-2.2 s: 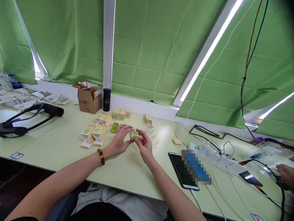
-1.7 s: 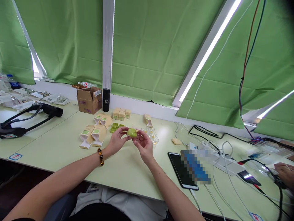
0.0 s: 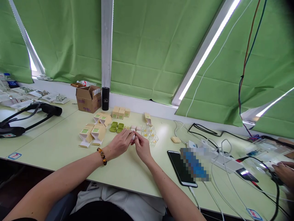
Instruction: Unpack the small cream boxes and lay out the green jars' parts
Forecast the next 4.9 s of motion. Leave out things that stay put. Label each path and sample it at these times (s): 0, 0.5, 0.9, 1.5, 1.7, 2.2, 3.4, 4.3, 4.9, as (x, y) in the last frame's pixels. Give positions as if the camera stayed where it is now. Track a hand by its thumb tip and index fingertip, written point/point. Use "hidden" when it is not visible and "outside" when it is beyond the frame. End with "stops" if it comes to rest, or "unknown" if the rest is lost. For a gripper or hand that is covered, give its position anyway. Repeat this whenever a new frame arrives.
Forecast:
green plastic jar base: hidden (135, 135) (135, 133) (137, 132) (135, 134) (130, 140) (147, 129) (133, 135) (128, 132)
small white rounded container: (133, 137) (132, 135) (125, 126) (122, 125) (122, 124) (126, 131) hidden hidden hidden
left hand: (131, 139)/(136, 136) (130, 137)/(135, 133) (125, 128)/(127, 124) (120, 124)/(123, 123) (120, 123)/(123, 122) (126, 132)/(128, 129) (139, 140)/(138, 140) (128, 137)/(130, 132) (125, 132)/(125, 134)
right hand: (135, 135)/(131, 131) (131, 138)/(131, 130) (134, 137)/(135, 129) (138, 134)/(139, 129) (134, 138)/(137, 131) (131, 145)/(129, 136) (146, 132)/(149, 125) (133, 138)/(135, 130) (130, 144)/(133, 131)

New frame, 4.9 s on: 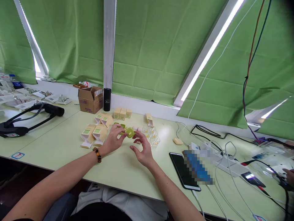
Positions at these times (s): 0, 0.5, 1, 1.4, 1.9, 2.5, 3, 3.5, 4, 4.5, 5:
green plastic jar base: (130, 133) (134, 137) (134, 137) (133, 138) (133, 139) (133, 138) (132, 136) (132, 141) stops
left hand: (127, 133)/(127, 135) (131, 139)/(130, 145) (129, 137)/(131, 135) (128, 137)/(130, 138) (129, 138)/(131, 139) (130, 140)/(134, 131) (131, 140)/(131, 132) (132, 143)/(133, 137) (131, 142)/(134, 138) (131, 142)/(133, 136) (131, 140)/(133, 134)
right hand: (132, 145)/(135, 132) (133, 141)/(135, 133) (133, 141)/(134, 132) (133, 142)/(133, 133) (132, 143)/(132, 133) (135, 142)/(134, 133) (136, 141)/(135, 135) (137, 140)/(133, 138) (137, 139)/(133, 141) stops

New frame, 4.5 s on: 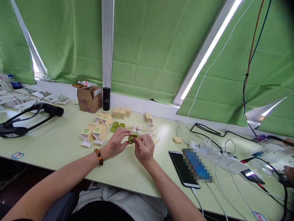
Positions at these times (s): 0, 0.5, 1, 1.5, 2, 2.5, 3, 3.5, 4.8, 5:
green plastic jar base: (132, 139) (132, 138) (124, 127) (120, 121) (119, 122) (119, 122) (121, 134) (121, 136) stops
left hand: (131, 141)/(132, 135) (130, 139)/(132, 133) (124, 130)/(123, 123) (119, 122)/(118, 123) (116, 120)/(119, 123) (119, 123)/(118, 125) (118, 136)/(117, 140) (119, 138)/(118, 141) (125, 116)/(127, 109) (128, 117)/(129, 109)
right hand: (137, 139)/(133, 141) (136, 139)/(133, 141) (138, 138)/(135, 140) (133, 134)/(130, 136) (134, 133)/(131, 135) (128, 144)/(127, 146) (127, 147)/(127, 147) stops

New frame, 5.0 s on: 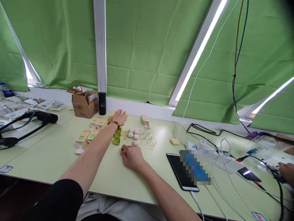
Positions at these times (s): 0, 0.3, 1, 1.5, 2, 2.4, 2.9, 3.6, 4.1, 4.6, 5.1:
small cream box with green label: (125, 117) (126, 117) (128, 118) (128, 119) (131, 113) (125, 139) stops
left hand: (125, 121)/(125, 112) (126, 122)/(126, 115) (125, 123)/(130, 119) (127, 124)/(129, 122) (132, 115)/(130, 112) (120, 131)/(123, 135) (118, 133)/(123, 134) (124, 140)/(125, 132) (120, 140)/(125, 132) (121, 142)/(128, 135) (122, 142)/(127, 133)
right hand: (123, 153)/(123, 151) (123, 153)/(123, 151) (123, 153)/(123, 151) (123, 153)/(123, 151) (124, 150)/(123, 149) (124, 145)/(130, 133) (123, 146)/(129, 136) (128, 144)/(130, 133) (129, 144)/(133, 133) (129, 145)/(131, 134) (130, 144)/(134, 132)

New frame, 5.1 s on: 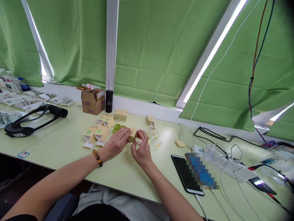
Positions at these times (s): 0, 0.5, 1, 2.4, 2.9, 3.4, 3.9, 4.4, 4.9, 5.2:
small cream box with green label: (131, 135) (131, 134) (132, 134) (130, 133) (124, 125) (123, 124) (130, 132) (135, 131) (133, 131) (132, 132)
green jar with clear cover: hidden hidden (130, 134) (134, 135) (136, 137) (129, 150) stops
left hand: (127, 139)/(133, 131) (126, 138)/(130, 129) (128, 140)/(131, 129) (124, 136)/(133, 130) (120, 130)/(122, 118) (118, 124)/(123, 122) (125, 131)/(130, 130) (128, 138)/(128, 125) stops
right hand: (135, 142)/(140, 130) (140, 139)/(143, 130) (147, 136)/(152, 130) (138, 136)/(138, 138) (141, 135)/(140, 137) (132, 148)/(131, 147) (136, 134)/(133, 139) (139, 133)/(135, 134) (135, 134)/(135, 133) (132, 136)/(135, 134)

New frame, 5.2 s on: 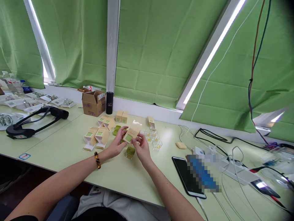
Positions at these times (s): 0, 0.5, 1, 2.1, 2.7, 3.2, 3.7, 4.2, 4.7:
small cream box with green label: (132, 133) (133, 133) (134, 134) (138, 135) (131, 141) (131, 143) (130, 133) (130, 129) (141, 115)
left hand: (129, 141)/(129, 128) (128, 143)/(130, 129) (125, 137)/(128, 130) (129, 138)/(130, 136) (124, 135)/(125, 135) (124, 136)/(123, 135) (127, 132)/(124, 138) (123, 127)/(125, 131) (126, 131)/(127, 132)
right hand: (132, 138)/(135, 135) (135, 136)/(136, 135) (137, 135)/(135, 135) (139, 135)/(138, 134) (137, 141)/(140, 140) (139, 143)/(139, 142) (137, 138)/(141, 133) (137, 134)/(135, 135) (147, 121)/(145, 120)

